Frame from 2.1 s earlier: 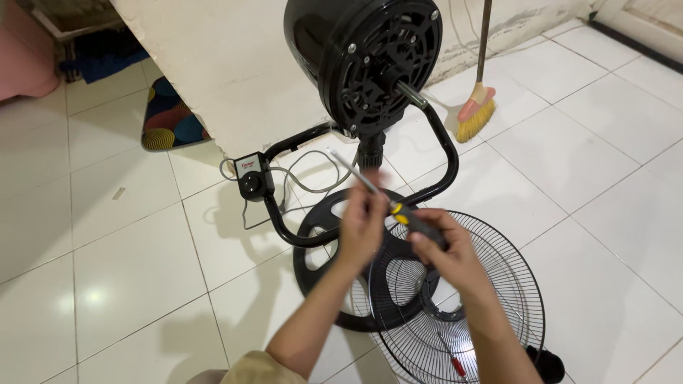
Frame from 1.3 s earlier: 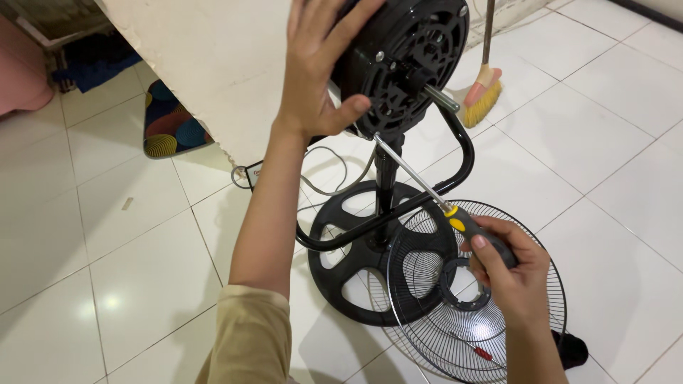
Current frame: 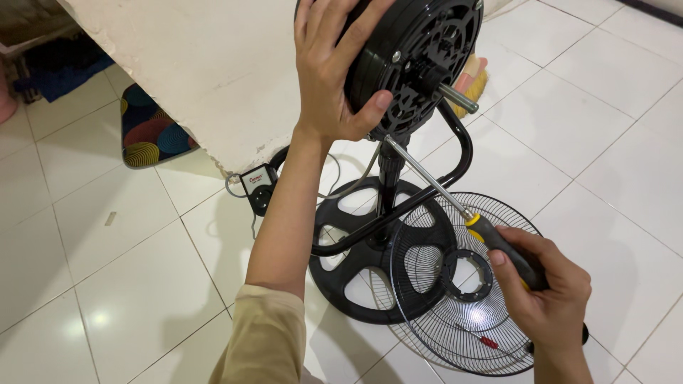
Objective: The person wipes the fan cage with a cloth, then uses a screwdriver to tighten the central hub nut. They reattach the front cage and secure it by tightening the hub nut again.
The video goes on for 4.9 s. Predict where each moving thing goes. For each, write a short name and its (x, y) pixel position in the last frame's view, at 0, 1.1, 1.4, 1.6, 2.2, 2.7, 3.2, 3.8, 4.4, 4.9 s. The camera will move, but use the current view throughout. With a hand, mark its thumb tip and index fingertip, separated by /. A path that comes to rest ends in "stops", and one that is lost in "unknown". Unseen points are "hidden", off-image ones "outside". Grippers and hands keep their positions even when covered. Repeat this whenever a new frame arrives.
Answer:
yellow and black screwdriver: (472, 220) (483, 226) (477, 229) (481, 229) (502, 221) (499, 228) (509, 225) (500, 230) (528, 219) (523, 219)
black pedestal fan motor head: (403, 59) (410, 55) (408, 58) (408, 54) (413, 56) (417, 59) (421, 58) (415, 63) stops
left hand: (393, 91)/(385, 1) (394, 89)/outside (394, 90)/outside (397, 90)/outside (407, 89)/outside (409, 91)/outside (410, 88)/outside (405, 92)/(402, 0) (420, 89)/(401, 12) (421, 87)/(402, 12)
right hand: (496, 248)/(506, 229) (517, 260)/(516, 235) (518, 257)/(504, 238) (503, 277)/(524, 245) (525, 257)/(524, 220) (540, 252)/(522, 233) (541, 258)/(531, 228) (534, 265)/(525, 236) (561, 246)/(541, 212) (546, 243)/(523, 224)

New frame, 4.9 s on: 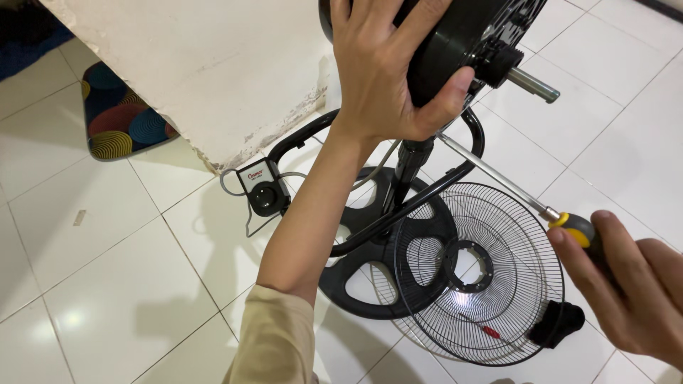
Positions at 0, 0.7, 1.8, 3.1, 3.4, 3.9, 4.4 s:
yellow and black screwdriver: (558, 220) (552, 214) (539, 228) (536, 231) (553, 216) (540, 243) (537, 243)
black pedestal fan motor head: (446, 45) (456, 44) (470, 46) (474, 44) (471, 48) (477, 46) (473, 51)
right hand: (582, 245)/(561, 226) (585, 258)/(604, 226) (577, 277)/(577, 232) (565, 286)/(573, 235) (588, 272)/(609, 236) (565, 290)/(565, 246) (564, 282)/(563, 239)

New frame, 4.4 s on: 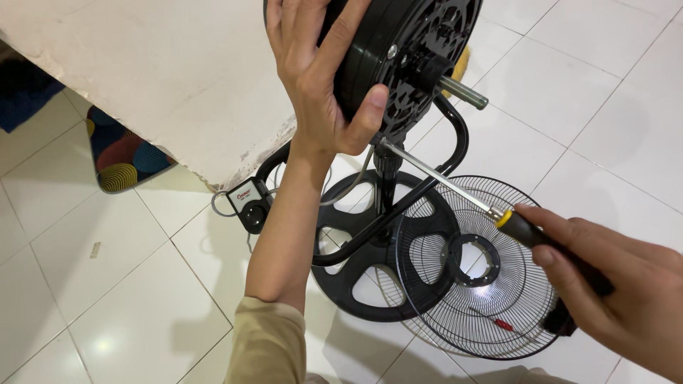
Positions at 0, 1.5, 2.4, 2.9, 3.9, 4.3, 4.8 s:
yellow and black screwdriver: (503, 219) (567, 171) (571, 163) (572, 164) (571, 148) stops
black pedestal fan motor head: (388, 53) (395, 55) (389, 54) (389, 51) (362, 48) stops
left hand: (385, 89)/outside (434, 68)/outside (403, 124)/(342, 87) (394, 116)/(333, 82) (418, 103)/(319, 101) (426, 105)/(393, 88) (419, 104)/(401, 94)
right hand: (533, 252)/(526, 211) (581, 200)/(595, 175) (588, 186)/(604, 164) (589, 187)/(605, 165) (592, 170)/(603, 145) stops

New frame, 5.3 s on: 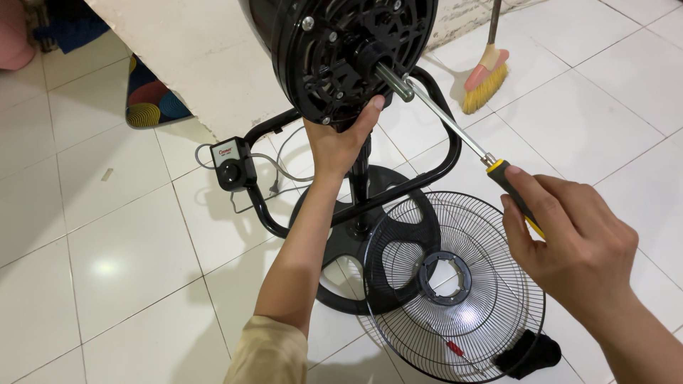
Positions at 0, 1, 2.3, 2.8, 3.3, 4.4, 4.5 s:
yellow and black screwdriver: (494, 165) (512, 158) (653, 265) outside outside (560, 378) (560, 378)
black wire fan cage: (451, 285) (451, 285) (451, 285) (476, 274) (474, 277) (556, 215) (552, 196)
black pedestal fan motor head: (341, 45) (348, 43) (301, 41) stops
left hand: (379, 100)/(365, 86) (391, 110)/(329, 70) (445, 254)/(435, 217) (407, 256)/(393, 230) (398, 242)/(398, 246) (415, 199)/(418, 182) (401, 194)/(401, 173)
right hand: (511, 193)/(517, 169) (531, 197)/(536, 157) (636, 294)/(662, 277) outside outside (667, 331)/(620, 305) (666, 307)/(614, 282)

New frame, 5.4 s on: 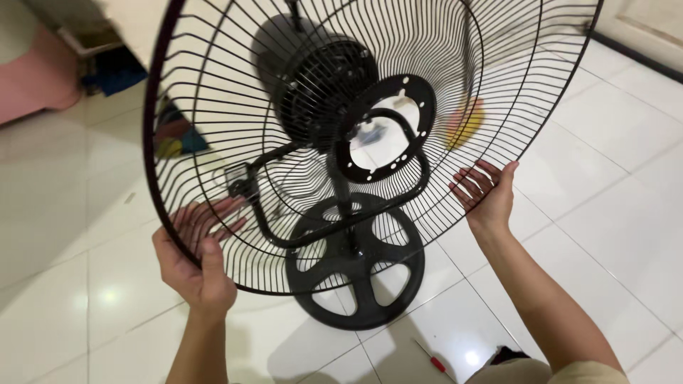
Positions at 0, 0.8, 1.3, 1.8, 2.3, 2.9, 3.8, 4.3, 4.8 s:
black wire fan cage: (379, 126) (327, 101) (326, 101) (322, 96) (320, 97) (318, 99) (316, 97) stops
left hand: (210, 235)/(189, 208) (173, 211)/(158, 190) (196, 218)/(178, 200) (209, 212)/(190, 201) (212, 210)/(190, 200) (213, 211)/(192, 202) (203, 210)/(201, 192) (200, 211)/(193, 198) (196, 215)/(188, 201)
right hand: (519, 162)/(478, 164) (483, 116)/(447, 121) (482, 104)/(448, 110) (478, 88)/(444, 95) (475, 75)/(442, 84) (472, 72)/(440, 82) (468, 74)/(446, 71) (366, 117)/(365, 92) (329, 114)/(331, 99)

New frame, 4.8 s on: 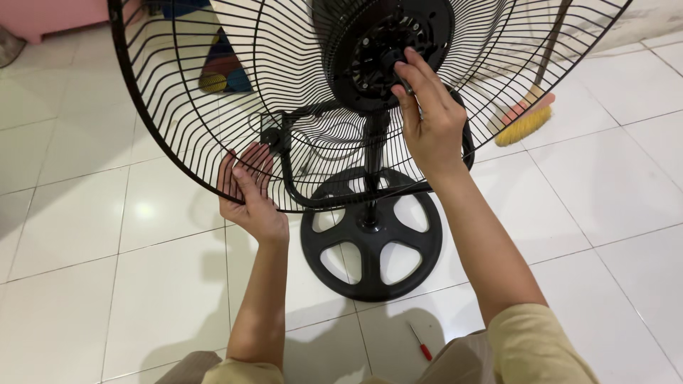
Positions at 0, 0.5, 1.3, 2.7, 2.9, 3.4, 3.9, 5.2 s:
black wire fan cage: (382, 58) (381, 62) (384, 60) (380, 60) (380, 59) (391, 59) (392, 58) (412, 55)
left hand: (237, 169)/(232, 152) (237, 170)/(232, 154) (236, 168)/(231, 152) (218, 157)/(214, 140) (205, 143)/(203, 124) (189, 72)/(192, 53) (184, 41)/(187, 21) (397, 109)/(411, 71)
right hand: (395, 83)/(401, 65) (390, 86)/(405, 62) (394, 85)/(404, 78) (399, 90)/(407, 84) (398, 93)/(406, 83) (391, 104)/(409, 76) (466, 148)/(493, 141) (458, 151)/(465, 148)

